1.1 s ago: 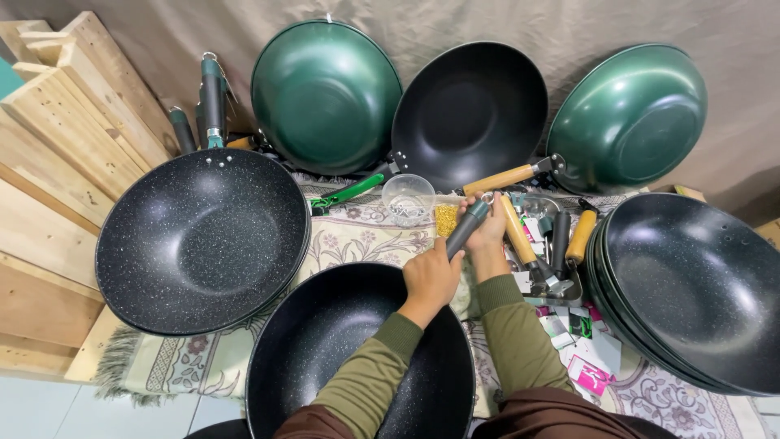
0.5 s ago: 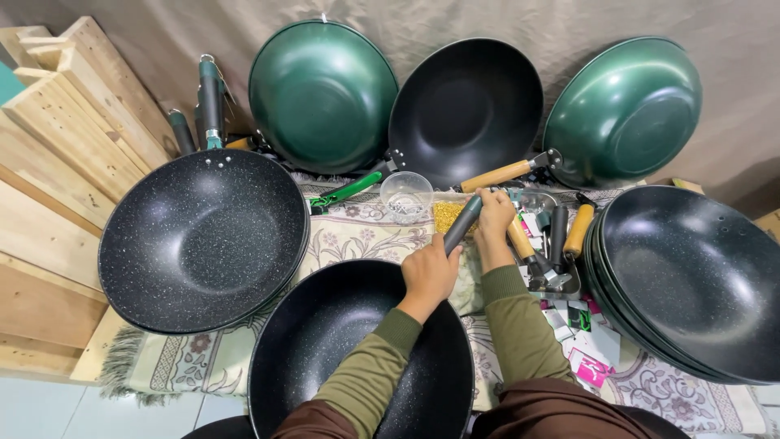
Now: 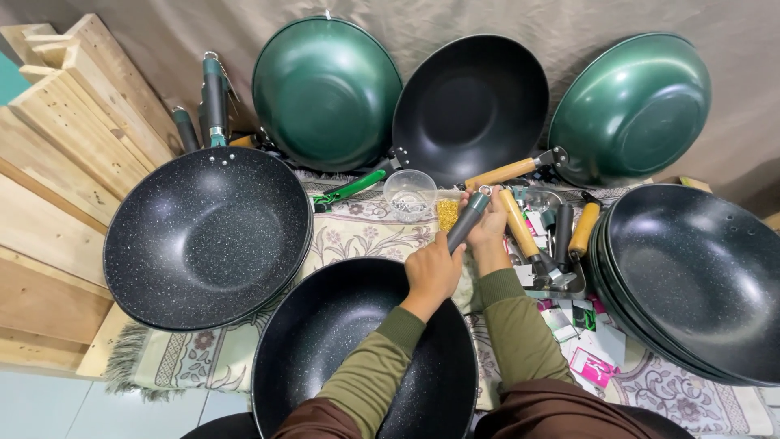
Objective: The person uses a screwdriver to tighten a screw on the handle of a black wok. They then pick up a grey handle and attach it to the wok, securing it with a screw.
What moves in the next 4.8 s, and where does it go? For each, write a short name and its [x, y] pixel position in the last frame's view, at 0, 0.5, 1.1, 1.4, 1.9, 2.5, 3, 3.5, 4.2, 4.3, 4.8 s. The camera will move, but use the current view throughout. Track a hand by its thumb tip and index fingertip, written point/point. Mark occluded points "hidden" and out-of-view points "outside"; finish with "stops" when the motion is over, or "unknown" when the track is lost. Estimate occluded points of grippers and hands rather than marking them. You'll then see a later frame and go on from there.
black speckled wok with grey handle: [363, 356] [365, 357] [365, 354] [363, 352] [365, 350] [366, 341] [367, 341] [365, 340] [367, 339] [368, 338] [369, 351]
right hand: [496, 184]/[476, 184] [482, 180]/[475, 178] [492, 188]/[477, 175] [487, 182]/[477, 187] [469, 188]/[479, 188] [476, 186]/[474, 182] [497, 173]/[473, 176] [493, 177]/[471, 180] [484, 176]/[475, 186] [480, 177]/[477, 188] [473, 179]/[480, 182]

